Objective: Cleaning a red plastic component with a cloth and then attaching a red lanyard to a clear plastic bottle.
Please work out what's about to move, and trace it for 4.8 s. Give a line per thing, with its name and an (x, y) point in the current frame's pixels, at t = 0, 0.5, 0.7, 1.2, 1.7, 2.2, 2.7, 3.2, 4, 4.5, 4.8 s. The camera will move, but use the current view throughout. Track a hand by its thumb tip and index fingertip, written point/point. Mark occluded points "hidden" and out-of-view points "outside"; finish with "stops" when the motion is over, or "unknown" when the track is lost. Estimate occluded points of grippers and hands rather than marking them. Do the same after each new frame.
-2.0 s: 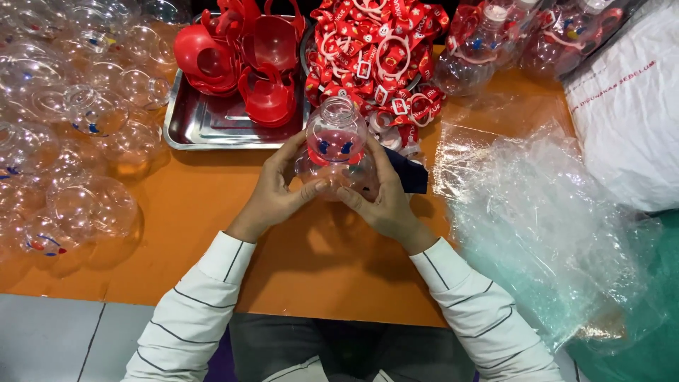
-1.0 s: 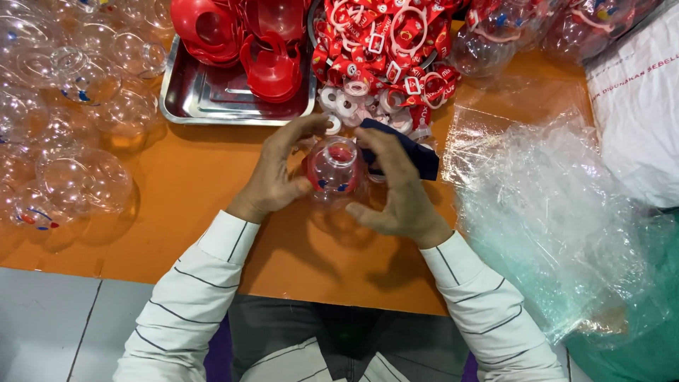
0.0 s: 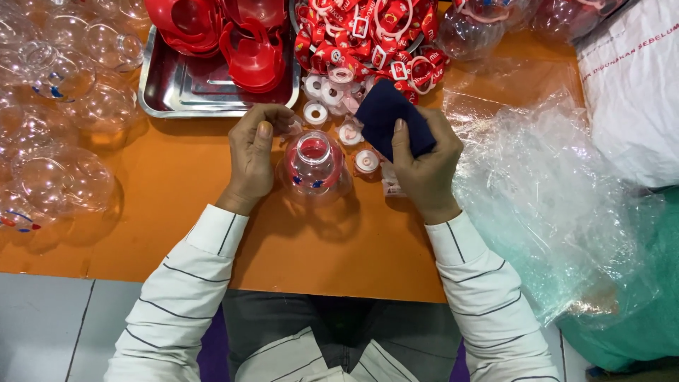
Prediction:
clear plastic bottle with red collar: (314, 167) (314, 167) (314, 167) (308, 160) (307, 153) stops
dark blue cloth: (393, 120) (352, 143) (347, 149) (340, 152) stops
red lanyard with pink ring: hidden hidden hidden hidden hidden hidden hidden (422, 7) outside (381, 60) (365, 126)
left hand: (265, 123)/(297, 115) (265, 126)/(296, 116) (263, 126)/(296, 116) (314, 190)/(308, 114) (333, 173)/(310, 123) (272, 160)/(291, 101) (238, 126)/(276, 94) (238, 119)/(275, 98) (228, 110)/(262, 99) (214, 21)/outside (303, 32)/(331, 71)
right hand: (402, 120)/(402, 115) (355, 151)/(355, 133) (343, 162)/(347, 145) (419, 118)/(396, 115) (331, 194)/(347, 142) (352, 156)/(354, 140) (375, 96)/(383, 86) (392, 19)/outside outside outside (356, 27)/(341, 28)

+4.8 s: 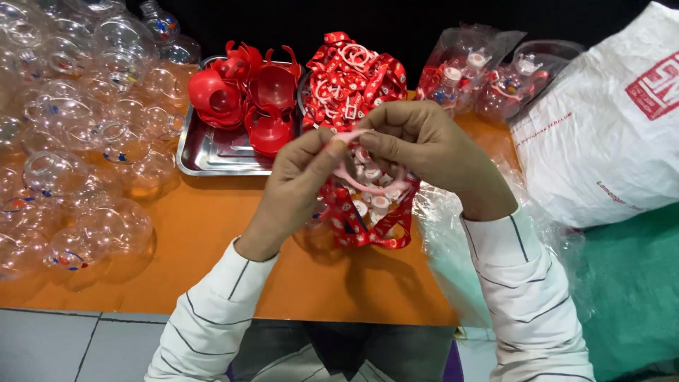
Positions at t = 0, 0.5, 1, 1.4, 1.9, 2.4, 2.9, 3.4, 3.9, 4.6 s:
red lanyard with pink ring: (369, 189) (337, 192) (337, 205) (341, 238) (343, 239) (345, 238) (365, 244) (351, 249) (374, 233) (373, 219)
left hand: (340, 146)/(351, 162) (291, 144)/(298, 164) (272, 175)/(276, 184) (309, 263)/(302, 261) (366, 270)/(337, 212) (360, 239)/(357, 213) (368, 248)/(369, 223) (376, 242)/(368, 190) (390, 270)/(369, 201) (344, 201)/(361, 193)
right hand: (364, 142)/(355, 140) (405, 158)/(392, 167) (387, 217)/(371, 190) (371, 208)/(370, 199) (365, 215)/(361, 207) (360, 248)/(348, 235) (387, 219)/(374, 203) (360, 260)/(372, 187) (382, 208)/(382, 180) (393, 198)/(387, 180)

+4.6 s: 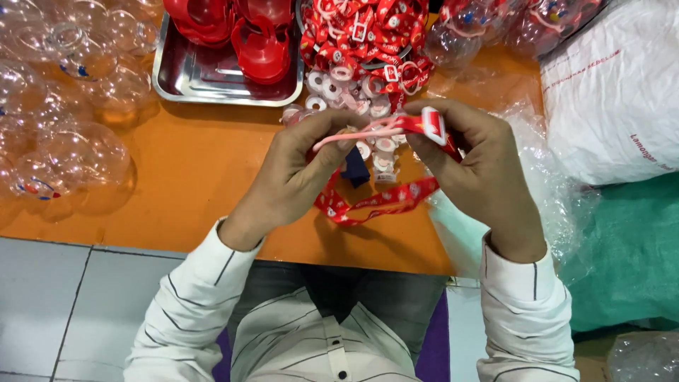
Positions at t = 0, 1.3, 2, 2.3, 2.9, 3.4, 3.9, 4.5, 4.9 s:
red lanyard with pink ring: (382, 161) (396, 134) (409, 147) (401, 147) (396, 165) (399, 162) (408, 157) (392, 143) (354, 165)
left hand: (349, 136)/(370, 128) (377, 115)/(351, 118) (391, 134)/(390, 137) (399, 148)/(396, 154) (387, 151)/(398, 140) (393, 155)/(379, 171) (417, 143)/(392, 67) (358, 111)/(351, 99) (342, 171)/(339, 139)
right hand: (409, 137)/(403, 114) (439, 62)/(439, 86) (429, 73)/(414, 91) (432, 78)/(412, 103) (419, 103)/(392, 124) (434, 96)/(403, 118) (427, 103)/(411, 115) (426, 150)/(420, 83) (402, 156)/(377, 103)

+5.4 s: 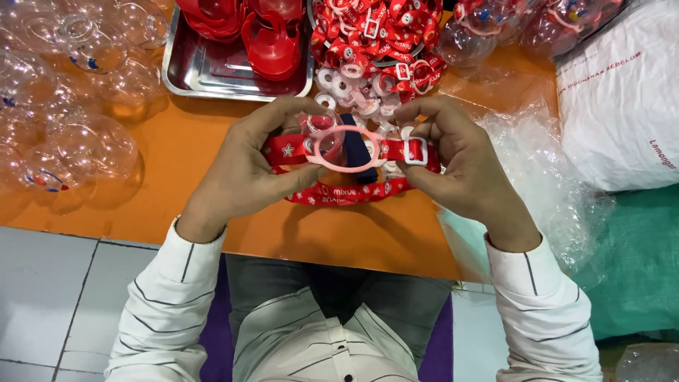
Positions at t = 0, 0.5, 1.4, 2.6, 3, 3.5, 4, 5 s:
red lanyard with pink ring: (348, 164) (351, 175) (325, 182) (299, 240) (312, 190) (311, 180) (310, 179) (322, 187)
left hand: (324, 166)/(323, 108) (323, 161)/(328, 141) (306, 166)/(308, 166) (304, 216)/(318, 226) (320, 150)/(318, 153) (304, 127)/(307, 128) (292, 119)/(299, 117) (294, 123)/(291, 131)
right hand: (403, 162)/(397, 119) (394, 155)/(389, 144) (351, 165)/(333, 167) (380, 168)/(382, 151) (338, 155)/(335, 166) (330, 135)/(338, 140) (339, 123)/(343, 133) (347, 120)/(349, 136)

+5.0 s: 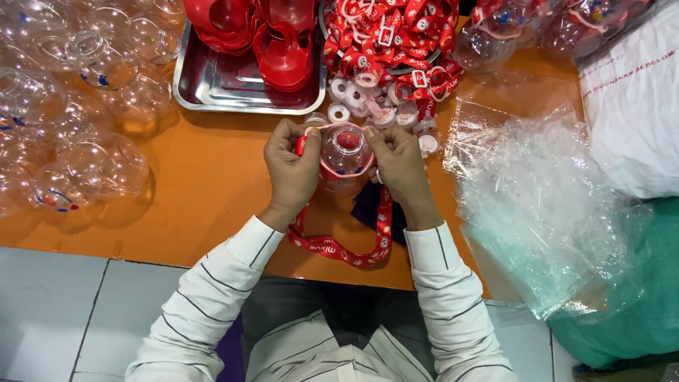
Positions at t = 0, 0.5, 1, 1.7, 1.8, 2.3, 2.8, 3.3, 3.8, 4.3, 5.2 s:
red lanyard with pink ring: (342, 199) (342, 205) (342, 208) (347, 212) (347, 213) (349, 209) (354, 208) (352, 210) (348, 209) (353, 208) (352, 203)
left hand: (311, 133)/(309, 142) (318, 141)/(316, 149) (317, 147)/(314, 153) (321, 138)/(331, 156) (318, 141)/(329, 142) (360, 194)/(350, 142) (356, 191)/(349, 143) (339, 184)/(327, 170) (326, 152)/(328, 162) (344, 184)/(334, 142) (364, 198)/(352, 138)
right hand: (366, 129)/(368, 145) (375, 148)/(371, 153) (375, 148)/(372, 154) (376, 138)/(372, 146) (379, 135)/(374, 145) (368, 142)/(377, 143) (386, 135)/(376, 151) (342, 194)/(362, 136) (340, 195)/(359, 137) (345, 200)/(370, 124) (390, 154)/(378, 143)

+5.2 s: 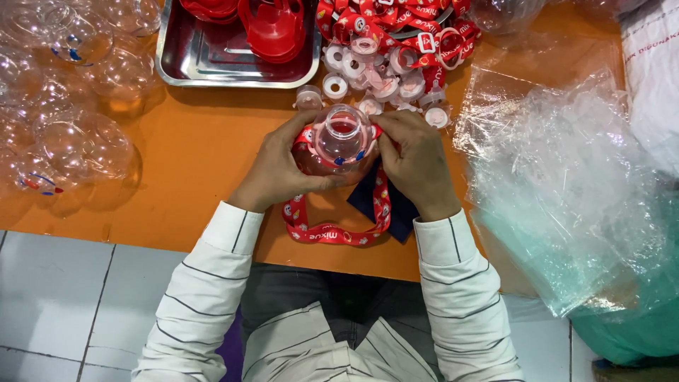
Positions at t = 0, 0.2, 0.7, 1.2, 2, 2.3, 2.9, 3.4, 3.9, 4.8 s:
clear plastic bottle with red collar: (341, 141) (340, 142) (342, 142) (347, 141) (336, 137) (340, 137) (335, 138) (335, 139) (331, 140) (327, 142)
red lanyard with pink ring: (337, 189) (337, 191) (337, 193) (334, 194) (335, 188) (332, 188) (321, 194) (320, 193) (316, 196) (306, 197)
small white bottle cap: (430, 169) (430, 169) (430, 169) (430, 169) (430, 169) (430, 169) (430, 169) (424, 176) (373, 143) (309, 124)
left hand: (349, 183)/(335, 114) (346, 186)/(335, 118) (340, 184)/(327, 115) (309, 138)/(307, 138) (362, 164)/(349, 96) (367, 168)/(342, 84) (367, 171)/(340, 85) (361, 168)/(343, 93) (364, 173)/(339, 94) (356, 167)/(332, 94)
right hand: (382, 133)/(368, 120) (382, 129)/(368, 117) (334, 186)/(366, 91) (328, 175)/(352, 101) (476, 101)/(454, 109) (445, 101)/(437, 113) (418, 155)/(438, 148) (412, 182)/(435, 161) (373, 160)/(396, 137) (323, 138)/(336, 118)

